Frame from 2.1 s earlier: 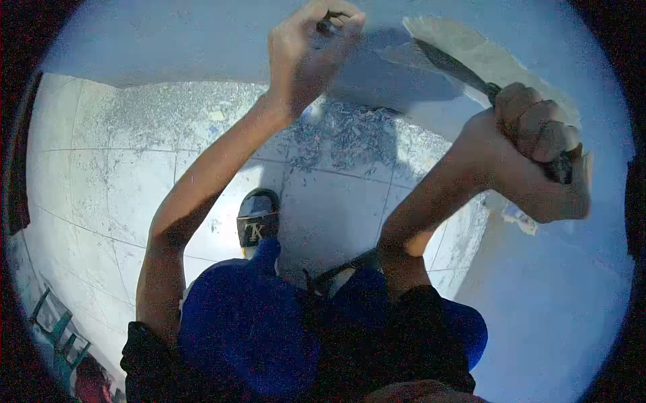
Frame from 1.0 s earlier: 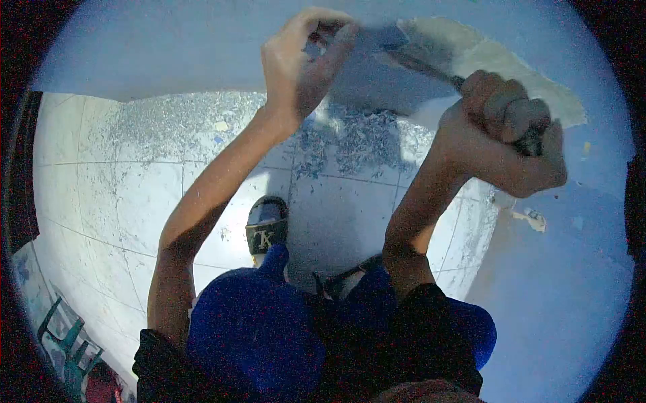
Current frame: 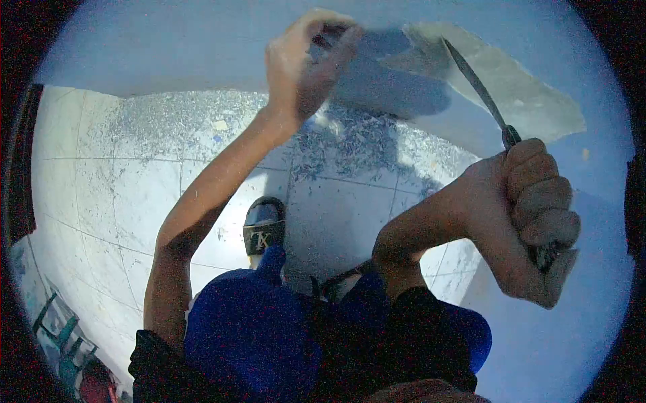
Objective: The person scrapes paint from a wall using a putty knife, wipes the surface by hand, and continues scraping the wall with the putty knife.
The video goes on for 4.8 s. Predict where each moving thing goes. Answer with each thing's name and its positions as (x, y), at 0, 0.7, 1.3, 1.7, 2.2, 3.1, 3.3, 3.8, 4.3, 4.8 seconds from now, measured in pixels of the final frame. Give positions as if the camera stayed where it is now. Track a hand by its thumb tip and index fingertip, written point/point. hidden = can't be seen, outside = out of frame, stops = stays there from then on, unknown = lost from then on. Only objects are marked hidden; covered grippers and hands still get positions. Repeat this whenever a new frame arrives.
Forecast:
metal putty knife with black handle: (501, 123) (512, 121) (492, 114) (479, 100) (456, 95) (468, 142) (466, 146) (466, 144) (466, 140) (471, 143)
left hand: (354, 24)/(348, 19) (357, 30)/(351, 26) (356, 33)/(349, 30) (354, 30)/(347, 30) (344, 37)/(342, 36) (370, 97)/outside (371, 94)/outside (370, 93)/outside (362, 94)/outside unknown
right hand: (567, 237)/(527, 216) (590, 244)/(566, 230) (576, 238)/(536, 224) (582, 213)/(538, 190) (550, 159)/(516, 150) (503, 212)/(479, 190) (506, 220)/(482, 197) (513, 218)/(485, 211) (510, 206)/(490, 194) (519, 220)/(489, 214)

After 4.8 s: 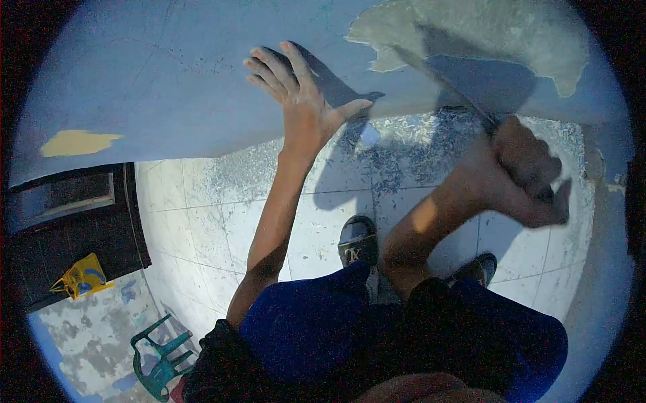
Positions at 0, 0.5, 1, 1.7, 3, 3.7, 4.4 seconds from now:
metal putty knife with black handle: (472, 108) (444, 98) (456, 91) (466, 100) (444, 81) (382, 68) (426, 74)
right hand: (570, 184)/(528, 187) (536, 167)/(496, 172) (565, 177)/(519, 170) (573, 204)/(532, 176) (585, 184)/(525, 154) (493, 79)/(487, 82) (528, 111)/(527, 113)

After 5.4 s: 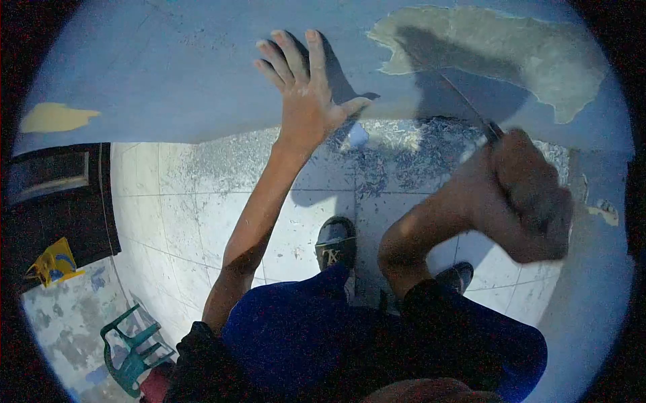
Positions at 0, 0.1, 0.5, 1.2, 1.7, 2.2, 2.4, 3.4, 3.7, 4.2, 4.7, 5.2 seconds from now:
metal putty knife with black handle: (478, 118) (461, 102) (478, 122) (459, 99) (468, 99) (483, 120) (506, 124) (467, 103) (463, 100) (442, 100) (450, 145) (451, 157)
right hand: (560, 177)/(522, 195) (549, 180)/(512, 183) (560, 211)/(526, 211) (542, 167)/(506, 178) (556, 170)/(527, 175) (552, 175)/(526, 174) (549, 152)/(547, 166) (556, 160)/(524, 186) (578, 239)/(539, 219) (564, 160)/(519, 176) (476, 117)/(479, 117) (479, 180)/(480, 165)

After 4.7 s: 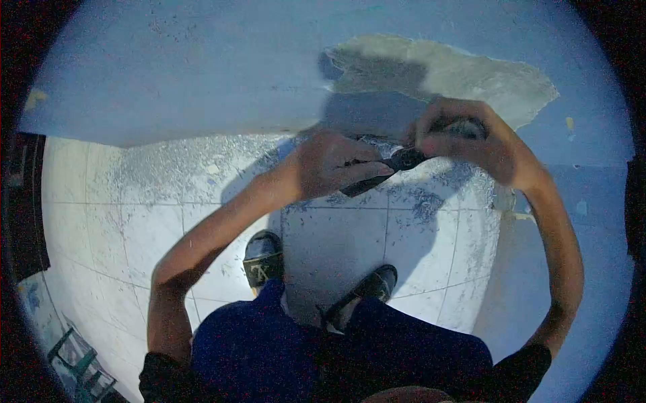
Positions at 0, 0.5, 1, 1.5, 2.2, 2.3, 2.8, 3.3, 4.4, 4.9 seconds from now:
metal putty knife with black handle: (396, 163) (390, 174) (409, 118) (357, 108) (385, 126) (355, 154) (353, 200) (351, 193) (331, 198) (335, 204)
left hand: (380, 175)/(374, 171) (338, 163)/(323, 156) (319, 157)/(314, 150) (314, 166)/(310, 160) (306, 161)/(298, 123) (317, 158)/(293, 98) (335, 223)/(328, 208) (336, 215)/(327, 199) (319, 213)/(309, 200) (318, 219)/(312, 207)
right hand: (429, 141)/(428, 140) (415, 195)/(416, 181) (424, 148)/(420, 142) (384, 143)/(386, 137) (385, 153)/(385, 152) (369, 181)/(370, 171) (427, 162)/(452, 114) (471, 89)/(508, 66) (479, 85)/(518, 65) unknown

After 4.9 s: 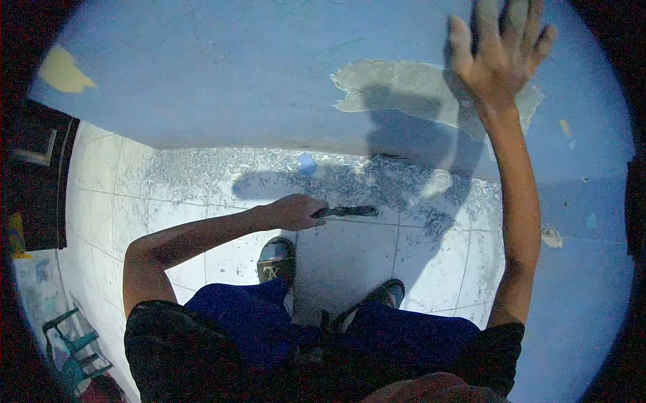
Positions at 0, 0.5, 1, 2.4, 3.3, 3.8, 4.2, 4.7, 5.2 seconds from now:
metal putty knife with black handle: (343, 212) (339, 216) (329, 207) (334, 217) (452, 212) (383, 188) (365, 189) (393, 189) (366, 180)
left hand: (326, 223)/(322, 214) (323, 229)/(321, 218) (313, 222)/(309, 208) (316, 227)/(314, 214) (274, 200)/(262, 170) (335, 182)/(314, 152) (347, 186)/(337, 154) (333, 189)/(332, 163) (325, 206)/(334, 182)
right hand: (467, 15)/outside (353, 112)/(324, 93) (525, 116)/(552, 106) (357, 216)/(353, 206) (456, 221)/(462, 216) (385, 195)/(394, 190) (368, 197)/(376, 196) (396, 199)/(401, 192) (372, 200)/(376, 199)

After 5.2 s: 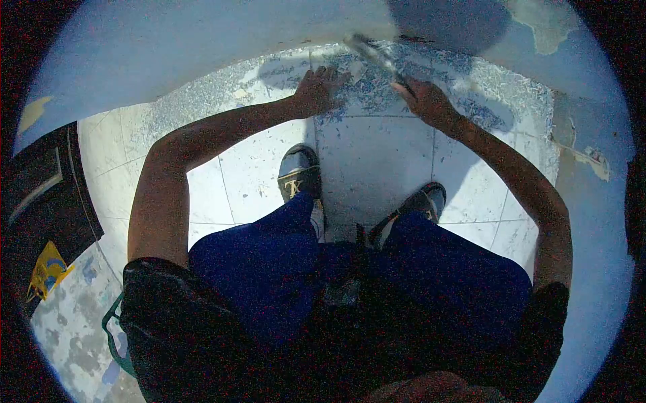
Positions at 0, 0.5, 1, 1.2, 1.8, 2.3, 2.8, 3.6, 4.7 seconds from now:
metal putty knife with black handle: (387, 66) (387, 78) (409, 50) (460, 19) outside outside outside (396, 4) outside
left hand: (343, 103)/(349, 74) (342, 103)/(350, 75) (350, 83)/(352, 58) (349, 97)/(347, 85) (354, 113)/(339, 109) (347, 114)/(331, 112) (343, 122)/(333, 114) (347, 117)/(336, 110) (344, 116)/(331, 110)
right hand: (398, 89)/(403, 87) (408, 103)/(404, 92) (434, 71)/(440, 69) (477, 56)/(475, 58) (429, 22)/(425, 40) (398, 31)/(388, 44) (395, 29)/(398, 47) (411, 36)/(412, 55) (387, 17)/(391, 40)

